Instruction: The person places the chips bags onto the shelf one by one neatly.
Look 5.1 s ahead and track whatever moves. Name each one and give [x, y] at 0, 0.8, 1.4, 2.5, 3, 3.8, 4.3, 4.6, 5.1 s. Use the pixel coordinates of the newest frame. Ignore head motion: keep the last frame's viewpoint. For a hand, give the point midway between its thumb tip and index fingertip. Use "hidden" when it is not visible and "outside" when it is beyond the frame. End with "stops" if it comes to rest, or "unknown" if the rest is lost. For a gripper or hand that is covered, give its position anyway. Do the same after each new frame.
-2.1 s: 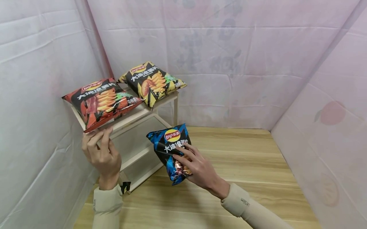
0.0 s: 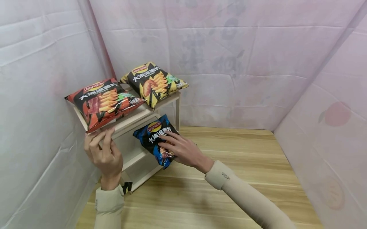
blue chips bag: [159, 140] [157, 138] [156, 134] [153, 133] [152, 134] [152, 132] stops
right hand: [169, 151] [166, 149] [162, 146] [157, 138] [157, 141] unknown

